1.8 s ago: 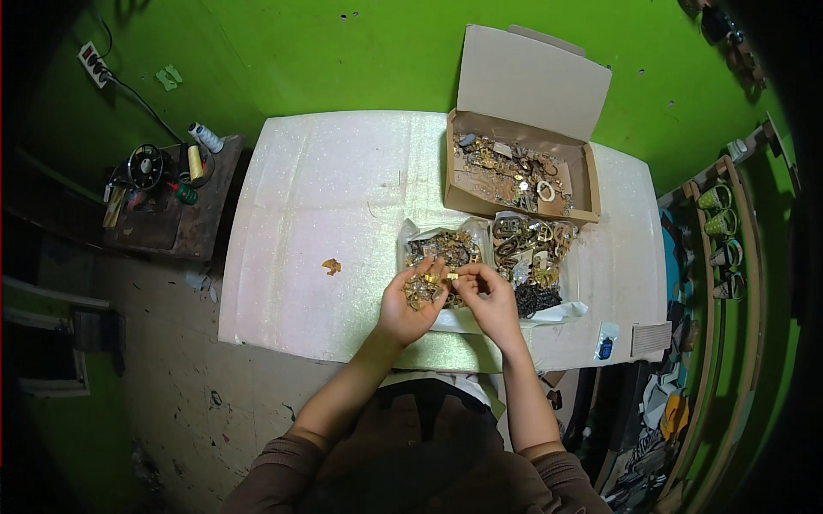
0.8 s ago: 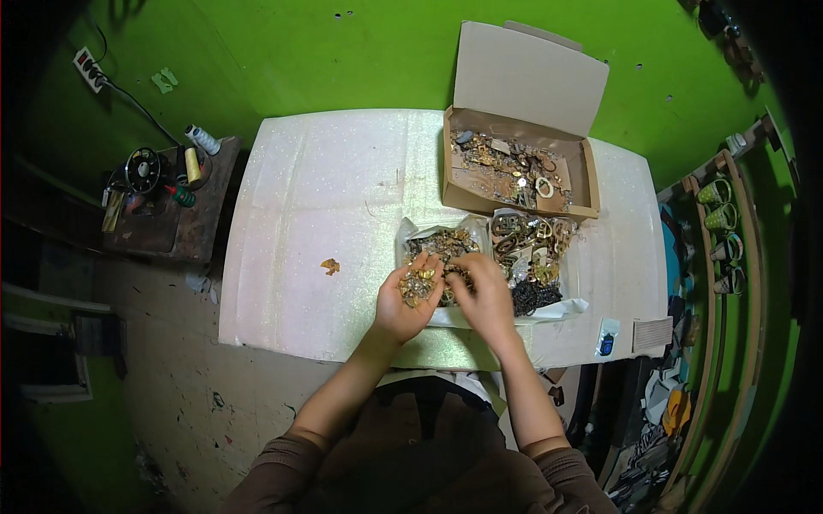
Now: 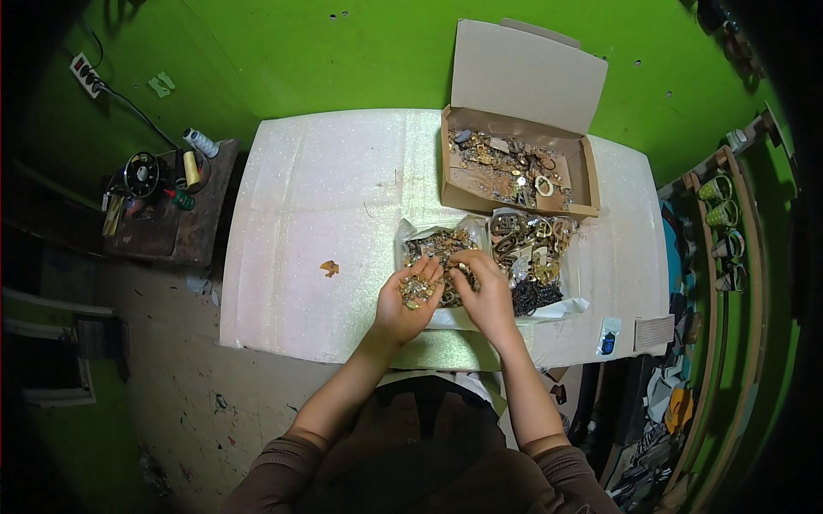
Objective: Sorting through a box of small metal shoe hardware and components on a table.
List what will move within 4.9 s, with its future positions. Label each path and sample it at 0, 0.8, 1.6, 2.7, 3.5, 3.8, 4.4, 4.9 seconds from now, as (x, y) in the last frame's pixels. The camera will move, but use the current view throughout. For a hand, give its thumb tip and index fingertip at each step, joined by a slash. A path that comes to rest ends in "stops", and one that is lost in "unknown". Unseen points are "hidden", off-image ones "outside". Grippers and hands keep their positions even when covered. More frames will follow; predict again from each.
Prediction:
handful of small gold and silver hardware: (415, 290) (425, 273) (454, 261) (449, 276) hidden hidden hidden hidden
left hand: (409, 271)/(426, 256) (415, 252)/(431, 248) (422, 236)/(440, 234) (439, 279)/(447, 262) (410, 297)/(414, 292) (416, 311)/(412, 306) (433, 316)/(407, 310) (436, 320)/(408, 307)
right hand: (458, 271)/(459, 260) (468, 262)/(455, 255) (466, 255)/(455, 248) (467, 276)/(456, 254) (473, 301)/(465, 290) (468, 306)/(464, 295) (465, 310)/(461, 299) (474, 308)/(471, 296)

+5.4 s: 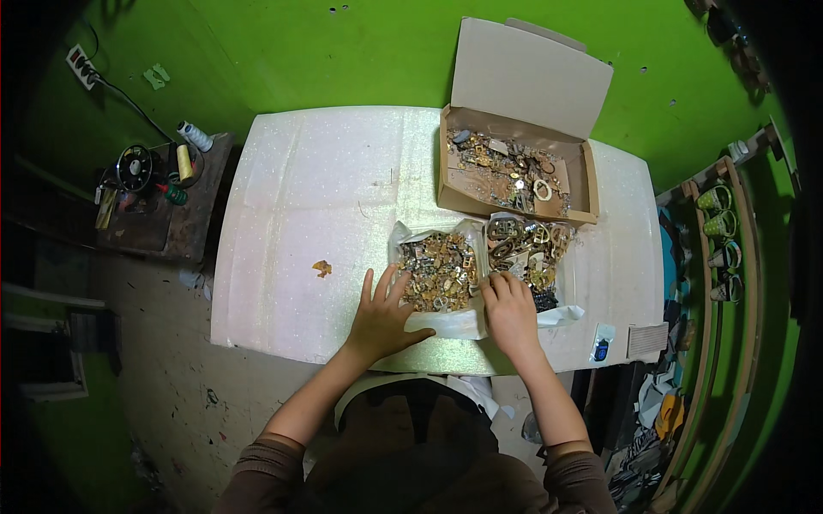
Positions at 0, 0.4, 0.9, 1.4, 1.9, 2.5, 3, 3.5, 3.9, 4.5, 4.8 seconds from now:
left hand: (432, 334)/(409, 310) (433, 331)/(413, 306) (430, 334)/(414, 306) (428, 332)/(410, 308) (423, 281)/(409, 251) (422, 263)/(404, 242) (439, 274)/(427, 258) (495, 275)/(488, 257) (524, 209)/(515, 198) (481, 168)/(490, 172) (476, 167)/(487, 171)
right hand: (489, 302)/(487, 286) (470, 307)/(479, 295) (463, 296)/(477, 288) (455, 305)/(480, 294) (443, 270)/(455, 253) (442, 256)/(451, 242) (438, 296)/(441, 274) (500, 317)/(496, 298) (547, 215)/(541, 202) (523, 202)/(514, 195) (531, 181)/(530, 173)

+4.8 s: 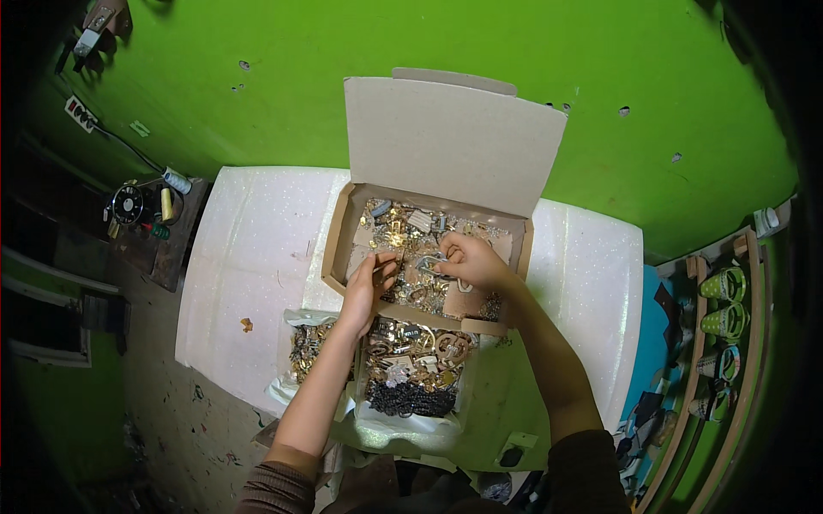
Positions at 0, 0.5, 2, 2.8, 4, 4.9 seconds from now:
handful of gold buckles and ornaments: (428, 263) (414, 237) (377, 264) (364, 265) (367, 271) (365, 276)
left hand: (370, 254)/(392, 254) (370, 239)/(400, 233) (364, 250)/(385, 240) (352, 248)/(370, 236) (354, 255)/(371, 244) (358, 256)/(378, 246)
right hand: (440, 271)/(445, 260) (422, 238)/(427, 234) (396, 265)/(391, 256) (421, 289)/(407, 275) (417, 274)/(409, 262) (381, 287)/(373, 278)

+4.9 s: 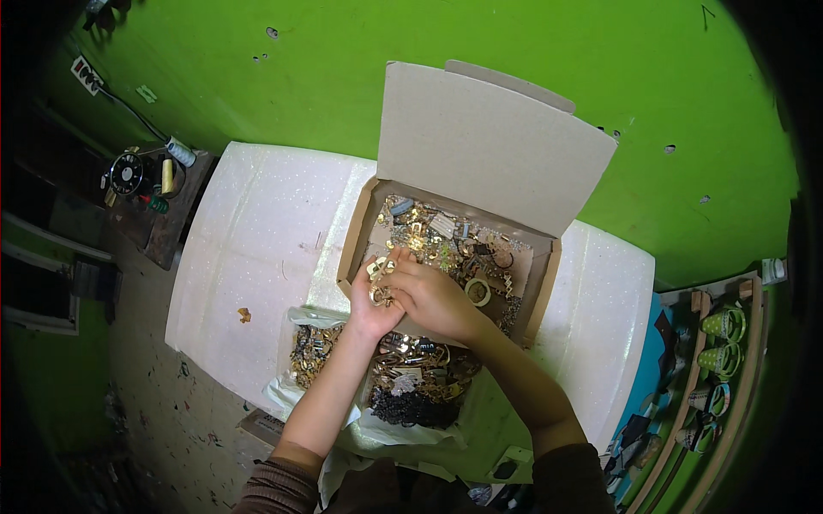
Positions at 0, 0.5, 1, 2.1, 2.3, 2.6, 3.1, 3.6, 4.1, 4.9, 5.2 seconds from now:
handful of gold buckles and ornaments: (381, 280) (382, 286) (380, 285) (425, 272) (430, 275) (393, 298) (298, 344) (298, 355) (319, 370) (331, 372) (323, 372)
small gold buckle: hidden hidden hidden hidden hidden hidden hidden hidden (343, 379) (422, 402) (457, 384)
left hand: (374, 257)/(395, 248) (366, 265)/(385, 253) (362, 265)/(380, 252) (406, 256)/(426, 248) (407, 255)/(429, 247) (373, 279)/(391, 272) (283, 320)/(294, 320) (290, 328)/(306, 330) (314, 343)/(326, 348) (322, 349)/(332, 349) (311, 349)/(320, 347)
right hand: (399, 295)/(390, 284) (410, 247)/(410, 228) (445, 243)/(445, 236) (476, 261)/(465, 247) (489, 268)/(476, 258) (459, 304)/(443, 294) (352, 353)/(337, 341) (318, 370)/(322, 357) (338, 386)/(346, 373) (419, 402)/(424, 392) (453, 388)/(462, 379)

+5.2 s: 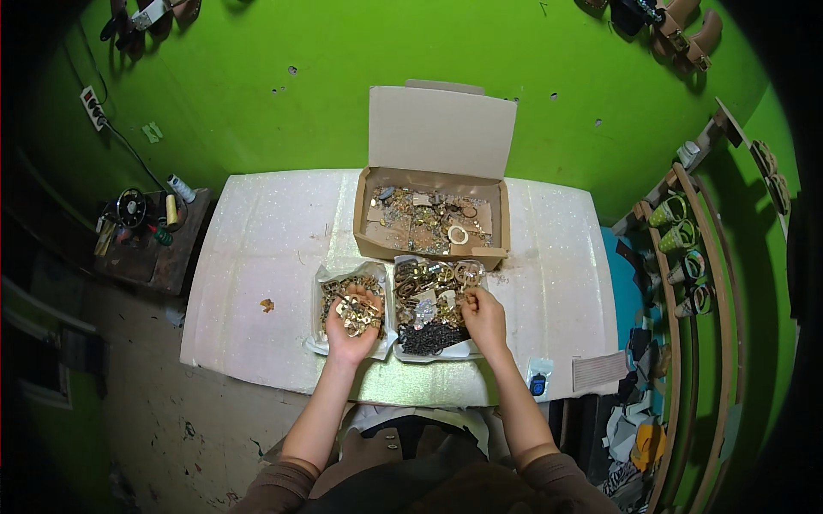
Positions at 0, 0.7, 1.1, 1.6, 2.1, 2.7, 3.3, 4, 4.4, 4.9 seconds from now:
handful of gold buckles and ornaments: (356, 314) (326, 335) (303, 338) (293, 324) (332, 313) (363, 314) (353, 325) (353, 329) (343, 323) (334, 304)
small gold buckle: (467, 299) (447, 303) hidden hidden hidden hidden hidden hidden hidden hidden
left hand: (342, 296)/(352, 288) (311, 323)/(316, 312) (287, 325)/(291, 314) (280, 308)/(287, 298) (321, 294)/(330, 287) (349, 298)/(360, 290) (335, 310)/(343, 300) (334, 314)/(342, 305) (334, 307)/(339, 298) (329, 290)/(332, 285)
right hand: (465, 303)/(469, 294) (450, 311)/(454, 308) (381, 298)/(383, 293) (344, 286)/(351, 284) (375, 304)/(377, 299) (455, 310)/(454, 299) (390, 337)/(388, 328) (375, 330)/(376, 327) (361, 322)/(360, 324) (365, 325)/(359, 335)

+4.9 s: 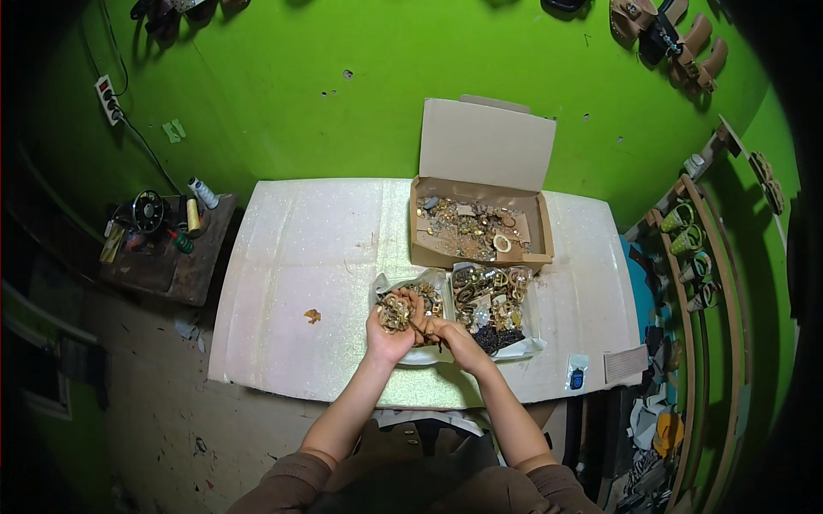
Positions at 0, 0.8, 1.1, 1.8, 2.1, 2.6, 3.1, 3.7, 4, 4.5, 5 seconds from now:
handful of gold buckles and ornaments: (395, 312) (401, 311) (399, 309) (417, 331) (418, 335) (432, 358) (440, 341) (364, 329) (355, 330) (352, 326) (350, 318)
small dark metal ring buckle: hidden hidden hidden hidden hidden hidden hidden hidden hidden (423, 307) (436, 295)
left hand: (388, 298)/(394, 292) (396, 294)/(406, 291) (396, 291)/(403, 289) (413, 313)/(418, 309) (408, 315)/(412, 311) (419, 344)/(421, 336) (426, 327)/(429, 319) (353, 314)/(358, 308) (347, 313)/(353, 309) (344, 308)/(350, 303) (346, 301)/(351, 297)
right hand: (438, 329)/(431, 340) (427, 321)/(420, 329) (431, 314)/(431, 325) (460, 312)/(457, 308) (510, 322)/(504, 319) (492, 337)/(485, 333) (504, 339)/(499, 333) (428, 315)/(427, 314) (418, 319)/(417, 314) (424, 313)/(427, 311) (440, 288)/(440, 291)

